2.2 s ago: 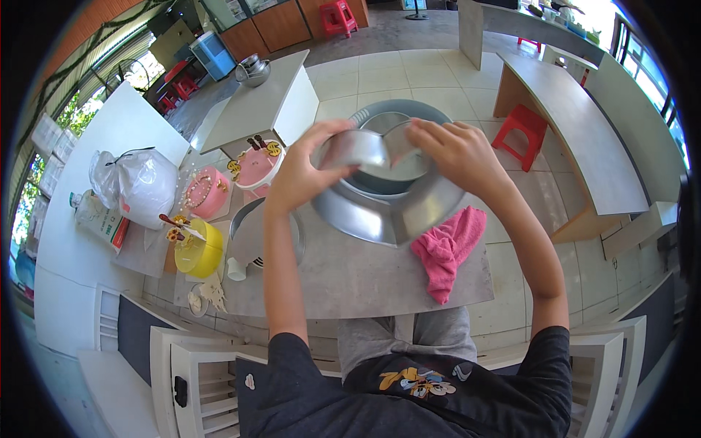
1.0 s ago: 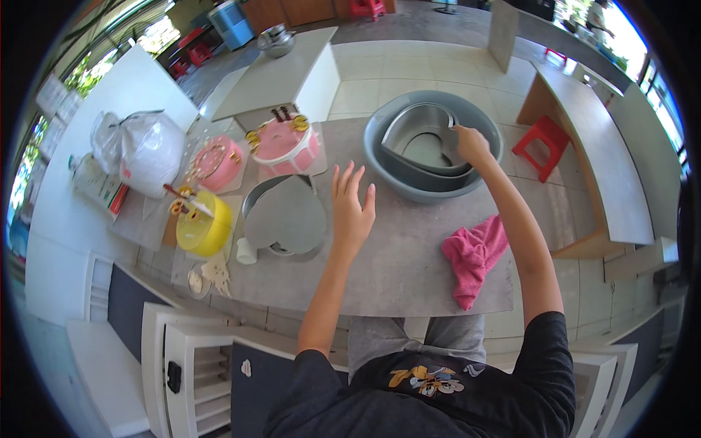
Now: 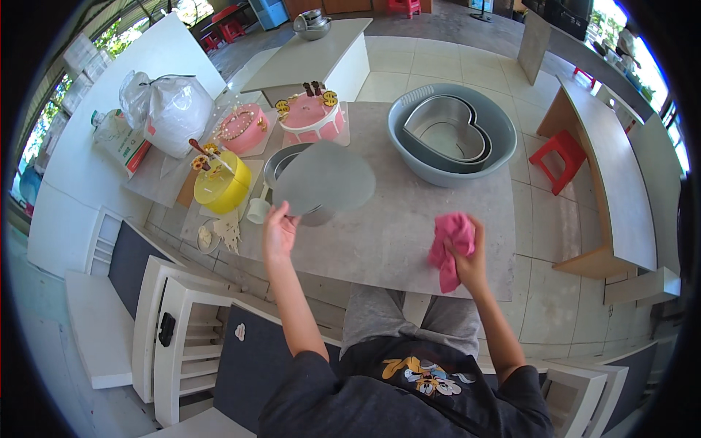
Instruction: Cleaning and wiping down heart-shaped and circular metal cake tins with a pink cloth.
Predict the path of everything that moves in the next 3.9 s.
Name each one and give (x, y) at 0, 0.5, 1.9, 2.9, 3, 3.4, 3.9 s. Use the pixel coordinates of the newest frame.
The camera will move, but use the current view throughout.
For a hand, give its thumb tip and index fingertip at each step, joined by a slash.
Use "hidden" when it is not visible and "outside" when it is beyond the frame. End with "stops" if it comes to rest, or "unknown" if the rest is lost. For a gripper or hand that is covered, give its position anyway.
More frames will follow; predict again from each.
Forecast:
flat heart-shaped metal tin base: (325, 178) (430, 227) (443, 262) (443, 262) (443, 262) (464, 239) (458, 176)
pink cloth: (451, 245) (427, 191) (454, 222) (452, 223) (460, 239) (476, 250) (388, 174)
left hand: (281, 202)/(283, 194) (386, 217)/(393, 220) (501, 327)/(507, 325) (397, 238)/(389, 219) (396, 221)/(385, 208) (426, 205)/(438, 216) (343, 163)/(378, 165)
right hand: (449, 243)/(461, 216) (424, 194)/(433, 168) (443, 266)/(473, 245) (439, 249)/(452, 224) (445, 263)/(461, 244) (459, 269)/(475, 255) (389, 168)/(398, 145)

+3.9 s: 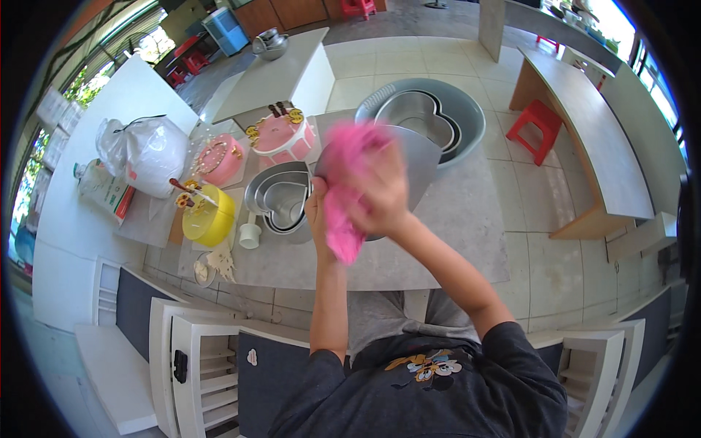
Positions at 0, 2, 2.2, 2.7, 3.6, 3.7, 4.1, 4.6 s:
flat heart-shaped metal tin base: (386, 175) (343, 180) (370, 149) (337, 117) (369, 126) (346, 130) (362, 184) (384, 197)
pink cloth: (352, 181) (420, 150) (402, 157) (387, 189) (387, 209) (400, 207) (395, 126) (405, 121)
left hand: (307, 179)/(343, 174) (338, 169)/(330, 150) (340, 152)/(341, 140) (321, 148)/(319, 137) (315, 158)/(313, 140) (289, 171)/(294, 147) (319, 184)/(346, 160) (327, 198)/(352, 167)
right hand: (353, 175)/(357, 150) (405, 157)/(406, 141) (408, 134)/(406, 126) (387, 173)/(386, 163) (371, 200)/(377, 184) (397, 198)/(407, 179) (377, 149)/(381, 123) (398, 142)/(394, 116)

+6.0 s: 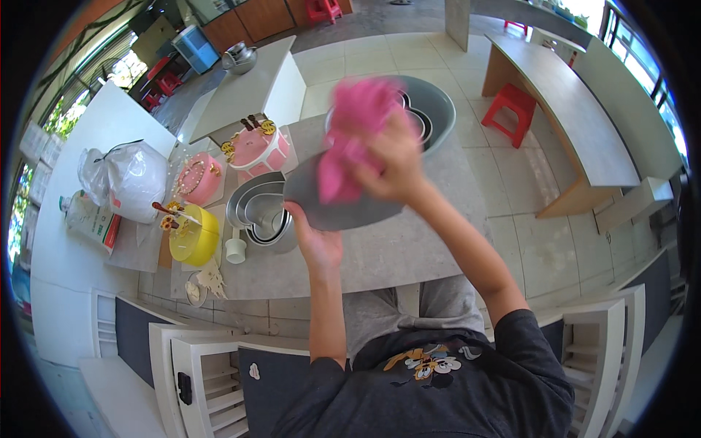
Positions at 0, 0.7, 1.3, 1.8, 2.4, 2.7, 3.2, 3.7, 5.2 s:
flat heart-shaped metal tin base: (345, 195) (360, 211) (353, 217) (347, 160) (359, 220) (344, 198) (339, 209) (337, 184) (360, 171)
pink cloth: (356, 131) (376, 176) (402, 205) (385, 220) (405, 217) (412, 218) (398, 222) (421, 206) (429, 196)
left hand: (284, 202)/(308, 173) (303, 183)/(309, 191) (319, 177)/(318, 203) (259, 178)/(259, 156) (346, 229)/(351, 213) (284, 198)/(287, 181) (272, 211)/(255, 186) (284, 205)/(296, 199) (339, 198)/(329, 180)
right hand: (351, 161)/(348, 133) (354, 194)/(355, 179) (383, 220)/(375, 201) (384, 186)/(379, 172) (391, 222)/(380, 207) (409, 198)/(399, 172) (379, 219)/(378, 208) (408, 191)/(403, 167) (411, 159)/(409, 138)

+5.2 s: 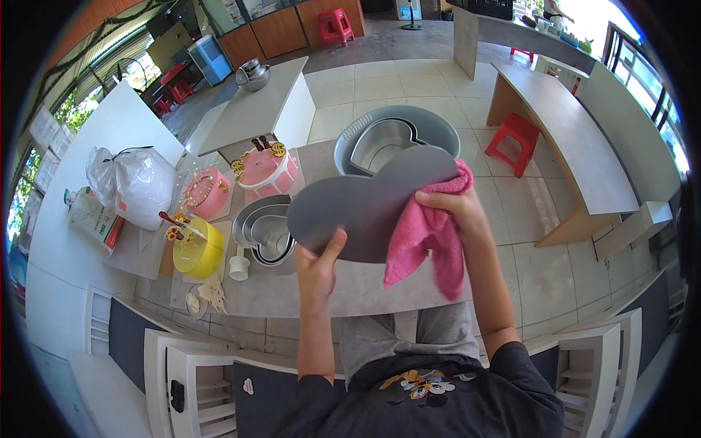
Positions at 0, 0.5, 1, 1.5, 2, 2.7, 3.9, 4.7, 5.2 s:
flat heart-shaped metal tin base: (367, 207) (370, 202) (365, 184) (389, 173) (391, 203) (388, 191) (365, 189) (424, 243) (420, 222)
pink cloth: (429, 233) (433, 215) (433, 180) (358, 214) (389, 206) (369, 225) (359, 231) (496, 193) (345, 251)
left hand: (346, 230)/(337, 213) (296, 201)/(301, 178) (319, 208)/(337, 195) (319, 214)/(343, 199) (332, 224)/(357, 210) (329, 221)/(357, 207) (292, 228)/(320, 204) (366, 257)/(376, 243) (353, 254)/(352, 229)
right hand: (415, 199)/(414, 177) (410, 204)/(411, 181) (426, 168)/(424, 148) (349, 241)/(333, 204) (380, 212)/(374, 180) (355, 262)/(345, 222) (354, 252)/(343, 225) (478, 199)/(457, 192) (349, 264)/(356, 237)

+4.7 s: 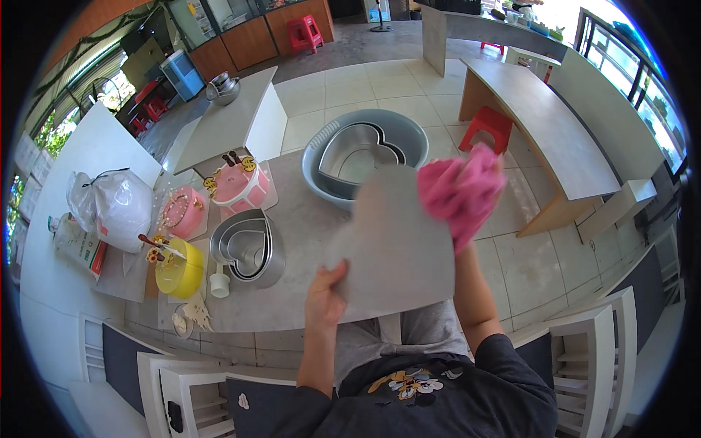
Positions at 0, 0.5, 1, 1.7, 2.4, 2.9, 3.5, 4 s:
flat heart-shaped metal tin base: (394, 246) (386, 227) (375, 269) (363, 197) (346, 182) (378, 194) (343, 212) (341, 243)
pink cloth: (461, 191) (313, 264) (345, 235) (348, 234) (332, 244) (321, 255) (336, 185) (354, 222)
left hand: (338, 266)/(346, 251) (322, 265)/(320, 240) (333, 258)/(329, 235) (308, 255)/(331, 249) (330, 260)/(323, 241) (312, 242)/(327, 218) (309, 255)/(323, 226) (324, 250)/(329, 253)
right hand: (442, 198)/(422, 193) (317, 275)/(321, 249) (345, 241)/(357, 214) (344, 266)/(347, 241) (325, 260)/(339, 238) (327, 274)/(316, 271) (346, 223)/(336, 185) (339, 229)/(357, 211)

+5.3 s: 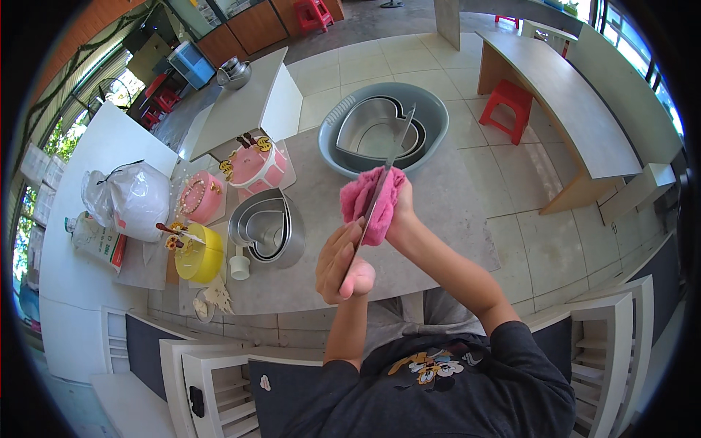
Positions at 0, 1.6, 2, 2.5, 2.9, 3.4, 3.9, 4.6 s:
flat heart-shaped metal tin base: (376, 197) (332, 196) (362, 242) (353, 169) (327, 178) (345, 195) (355, 220) (400, 116)
pink cloth: (370, 204) (373, 138) (408, 199) (338, 165) (354, 170) (368, 136) (406, 148) (453, 144)
left hand: (342, 295)/(346, 238) (295, 229)/(308, 212) (340, 224)/(351, 225) (293, 198)/(314, 176) (278, 208)/(297, 181) (290, 224)/(313, 193) (268, 225)/(291, 204) (323, 238)/(339, 235)
right hand: (390, 166)/(364, 167) (365, 149)/(356, 138) (412, 196)/(409, 185) (341, 172)/(333, 149) (358, 191)/(348, 172) (374, 142)/(371, 112) (418, 109)/(416, 109) (443, 108)/(442, 115)

